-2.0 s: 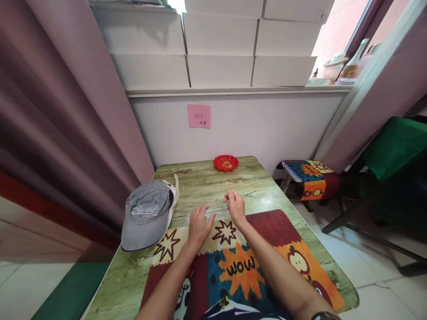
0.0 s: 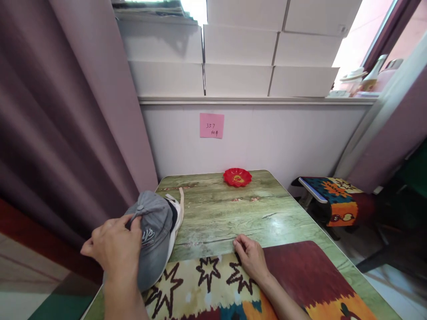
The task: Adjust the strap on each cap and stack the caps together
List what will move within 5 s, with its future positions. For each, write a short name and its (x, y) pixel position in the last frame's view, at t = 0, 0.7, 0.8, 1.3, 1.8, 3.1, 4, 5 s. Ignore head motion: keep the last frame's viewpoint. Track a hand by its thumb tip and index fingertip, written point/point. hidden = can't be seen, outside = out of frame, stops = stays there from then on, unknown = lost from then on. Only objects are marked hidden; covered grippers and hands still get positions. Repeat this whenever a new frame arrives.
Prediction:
gray baseball cap: (151, 233) (220, 238) (222, 231) (228, 214) (228, 230) (226, 222) (231, 221) (231, 226)
left hand: (134, 215)/(133, 218) (213, 215)/(214, 219) (215, 216)/(216, 220) (223, 239)/(228, 233) (222, 223)/(220, 214) (213, 220)/(216, 218) (219, 214)/(217, 215) (230, 218)/(226, 216)
right hand: (235, 241)/(236, 250) (236, 207)/(234, 217) (237, 206)/(236, 214) (247, 204)/(244, 207) (240, 216)/(237, 215) (242, 214)/(242, 215) (254, 202)/(251, 203) (229, 216)/(231, 220)

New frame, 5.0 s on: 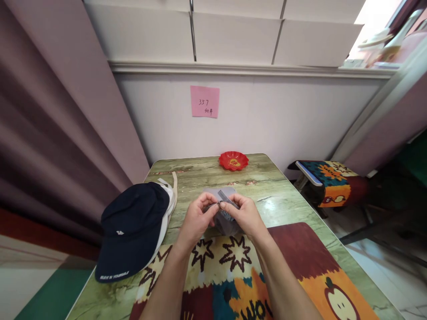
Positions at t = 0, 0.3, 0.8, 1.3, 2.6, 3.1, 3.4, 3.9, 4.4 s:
gray baseball cap: (223, 213) (223, 214) (223, 214) (223, 214) (224, 213) (221, 213) (221, 213) (221, 211) (220, 193)
left hand: (221, 205)/(217, 204) (222, 207)/(225, 201) (218, 203)/(218, 196) (219, 202)/(219, 196) (221, 207)/(222, 200) (223, 210)/(223, 204) (225, 210)/(223, 204) (209, 197)/(206, 194) (209, 198)/(205, 194)
right hand: (220, 203)/(223, 208) (223, 199)/(224, 205) (233, 191)/(229, 197) (230, 194)/(230, 203) (227, 200)/(230, 211) (225, 202)/(227, 206) (223, 203)/(225, 207) (247, 191)/(251, 203) (236, 196)/(233, 194)

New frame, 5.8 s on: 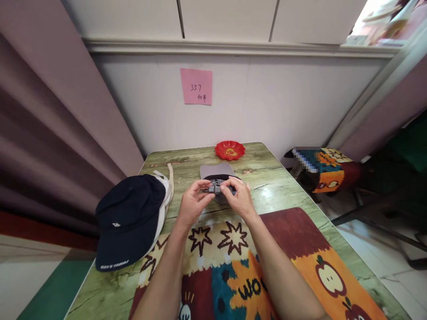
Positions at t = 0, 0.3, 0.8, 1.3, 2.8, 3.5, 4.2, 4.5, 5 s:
left hand: (216, 195)/(211, 183) (216, 195)/(212, 188) (216, 195)/(213, 189) (217, 196)/(214, 190) (208, 189)/(204, 196) (213, 191)/(209, 195) (212, 193)/(210, 195) stops
right hand: (222, 186)/(221, 190) (221, 187)/(221, 190) (221, 189)/(220, 192) (220, 189)/(218, 192) (218, 192)/(214, 186) (219, 192)/(214, 183) (221, 191)/(220, 194) (220, 191)/(218, 187) (217, 193)/(211, 192)

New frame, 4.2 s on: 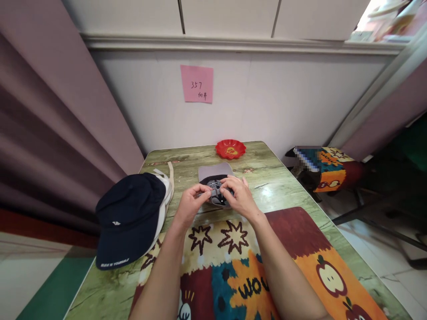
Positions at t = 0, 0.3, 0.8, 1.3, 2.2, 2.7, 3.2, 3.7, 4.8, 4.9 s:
right hand: (222, 190)/(221, 193) (221, 190)/(219, 186) (218, 192)/(212, 191) (220, 189)/(215, 191) (214, 194)/(218, 197) (220, 187)/(221, 190) (223, 191)/(223, 195) (223, 194)/(222, 197) (220, 195)/(219, 198) (219, 194)/(218, 197)

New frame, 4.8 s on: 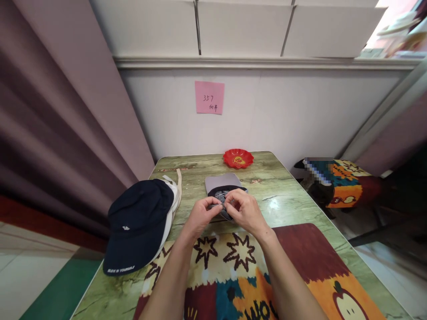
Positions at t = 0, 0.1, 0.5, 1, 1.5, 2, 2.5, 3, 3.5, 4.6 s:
left hand: (224, 207)/(223, 207) (224, 207)/(222, 207) (224, 206)/(222, 207) (222, 206)/(220, 207) (222, 202)/(221, 200) (225, 200)/(221, 204) (214, 199)/(211, 204) (221, 203)/(221, 203) (221, 207)/(216, 198) (220, 201)/(216, 202)
right hand: (228, 205)/(227, 208) (228, 205)/(226, 208) (226, 203)/(223, 205) (222, 209)/(219, 197) (224, 206)/(221, 200) (224, 203)/(222, 198) (225, 203)/(224, 198) (227, 202)/(221, 197) (227, 200)/(226, 207) (220, 205)/(220, 200)

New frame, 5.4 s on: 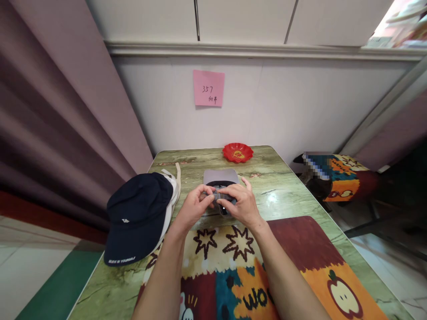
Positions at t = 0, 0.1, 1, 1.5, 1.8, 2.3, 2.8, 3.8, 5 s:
left hand: (218, 196)/(214, 195) (219, 196)/(218, 192) (219, 200)/(218, 188) (220, 198)/(222, 194) (221, 198)/(221, 191) (216, 195)/(213, 197) (221, 193)/(216, 197) (219, 197)/(217, 199) (196, 206)/(209, 194)
right hand: (218, 199)/(217, 194) (219, 199)/(217, 193) (224, 192)/(223, 197) (223, 192)/(222, 197) (223, 192)/(222, 197) (219, 198)/(219, 190) (218, 197)/(218, 191) (224, 197)/(221, 197) (252, 202)/(234, 187)

